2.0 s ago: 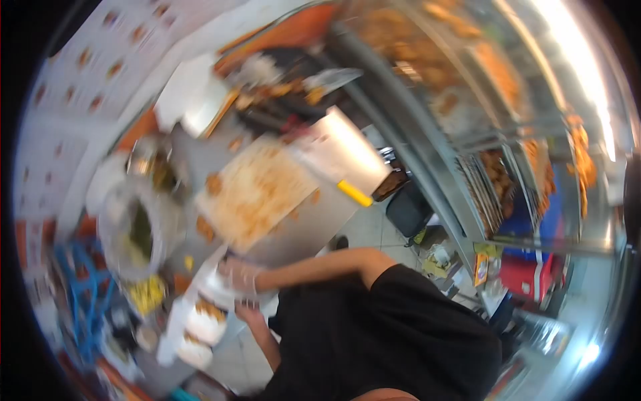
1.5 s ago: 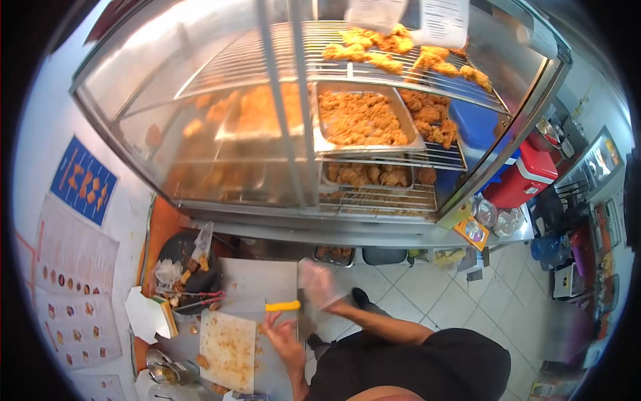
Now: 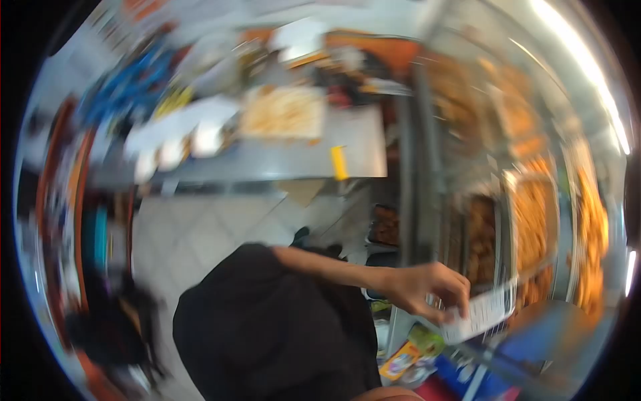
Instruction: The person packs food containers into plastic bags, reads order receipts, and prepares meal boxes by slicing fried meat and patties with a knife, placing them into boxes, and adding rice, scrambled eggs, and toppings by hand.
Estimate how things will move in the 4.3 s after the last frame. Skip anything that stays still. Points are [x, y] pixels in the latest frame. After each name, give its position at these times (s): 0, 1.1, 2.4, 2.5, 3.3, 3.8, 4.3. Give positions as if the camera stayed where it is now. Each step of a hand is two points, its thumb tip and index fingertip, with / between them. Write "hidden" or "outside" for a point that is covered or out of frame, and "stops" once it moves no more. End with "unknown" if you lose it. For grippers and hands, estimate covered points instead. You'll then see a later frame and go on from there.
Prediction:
printed order receipt: [481, 313] [497, 393] [556, 370] [556, 369] outside [118, 262] [79, 184]
blue and white cooler lid: [531, 346] [540, 355] [563, 356] [564, 357] outside hidden hidden
wrapped rice ball: hidden hidden [498, 321] [496, 320] [404, 394] [199, 221] [170, 147]
left hand: [450, 319]/[463, 316] [495, 392]/[509, 384] [551, 368]/[571, 360] [549, 368]/[569, 361] outside [121, 277]/[114, 257] [81, 187]/[78, 182]
right hand: [496, 331]/[497, 327] [576, 363]/[576, 356] [495, 323]/[496, 320] [494, 321]/[495, 318] [439, 389]/[443, 379] [197, 218]/[196, 208] [160, 147]/[168, 142]

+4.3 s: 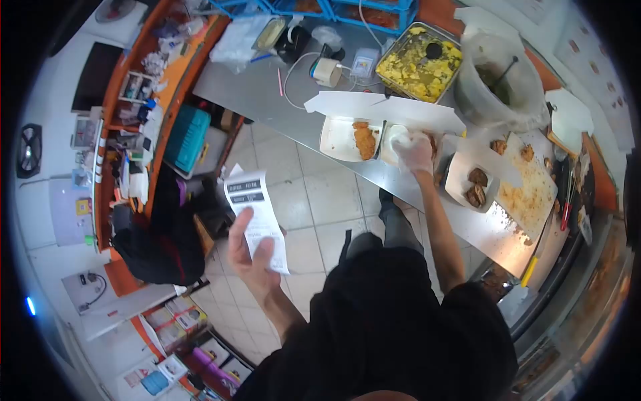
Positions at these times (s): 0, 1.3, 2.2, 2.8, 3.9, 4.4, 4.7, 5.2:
printed order receipt: [256, 219] [283, 20] [287, 22] [275, 22] [277, 19] [280, 3] outside [273, 4]
wrapped rice ball: [403, 143] [342, 129] stops
black measuring scoop: [435, 51] [448, 58] [425, 76] hidden [400, 88] [406, 81] [394, 74] [426, 67]
left hand: [268, 237]/[246, 207] [277, 25]/[280, 16] [280, 27]/[284, 17] [269, 26]/[272, 18] [271, 27]/[275, 12] [274, 8]/outside [274, 7]/outside [266, 10]/outside
right hand: [395, 141]/[407, 139] [442, 60]/[450, 48] [406, 74]/[429, 64] [422, 63]/[426, 65] [384, 79]/[399, 63] [376, 73]/[408, 78] [370, 68]/[393, 72] [408, 58]/[408, 72]

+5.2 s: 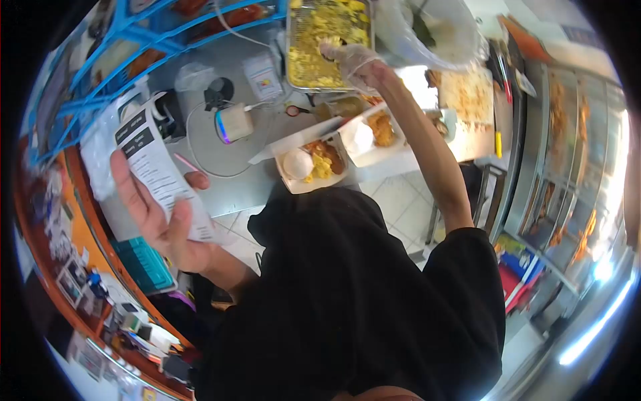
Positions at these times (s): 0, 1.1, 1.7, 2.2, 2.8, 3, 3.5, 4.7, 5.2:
printed order receipt: [163, 172] [232, 144] [408, 64] [420, 76] [421, 85] [417, 91] [406, 73] [381, 83] [314, 118]
black measuring scoop: [340, 45] [320, 53] stops
long black sauce spoon: [421, 20] [421, 20] hidden hidden hidden [420, 64] [422, 80] [455, 35] [472, 60]
plastic-lined tub of green sauce: [431, 28] [431, 28] [431, 28] [431, 28] [431, 28] [427, 45] [440, 48] stops
left hand: [178, 206]/[120, 154] [262, 175]/[192, 120] [420, 62]/[374, 34] [430, 72]/[386, 42] [433, 83]/[384, 50] [427, 88]/[380, 56] [419, 75]/[400, 62] [384, 75]/[363, 55] [322, 123]/[278, 94]
right hand: [330, 56]/[336, 70] [404, 22]/[406, 15] [431, 24]/[427, 23] [415, 31]/[414, 36] [427, 47]/[425, 44] [430, 58]/[428, 55] [424, 75]/[423, 74] [474, 47]/[468, 49] [490, 78]/[480, 79]

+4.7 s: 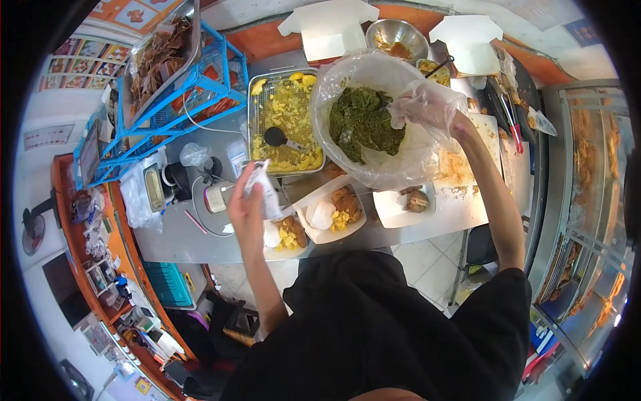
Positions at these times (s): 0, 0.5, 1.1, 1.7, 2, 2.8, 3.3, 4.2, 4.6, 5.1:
printed order receipt: [263, 190] [196, 230] [180, 269] [183, 290] [174, 299] [92, 290] [61, 282] [90, 255] [117, 256] [146, 280]
long black sauce spoon: [377, 101] [396, 130] [322, 235] [262, 256] [273, 239] hidden hidden hidden hidden hidden
brown sauce packet: hidden hidden hidden hidden hidden hidden hidden hidden [311, 271] [274, 234]
left hand: [261, 185]/[250, 166] [195, 236]/[176, 216] [182, 273]/[164, 254] [191, 298]/[164, 277] [185, 308]/[151, 286] [119, 307]/[74, 280] [83, 297]/[51, 275] [102, 266]/[77, 242] [128, 272]/[102, 238] [167, 304]/[124, 259]
right hand: [396, 111]/[396, 114] [419, 149]/[414, 152] [338, 241]/[344, 241] [281, 258]/[287, 256] [295, 246]/[297, 241] [146, 81]/[141, 62] [165, 34]/[170, 32] [128, 158]/[128, 131] [257, 255]/[270, 238] [340, 222]/[341, 214]

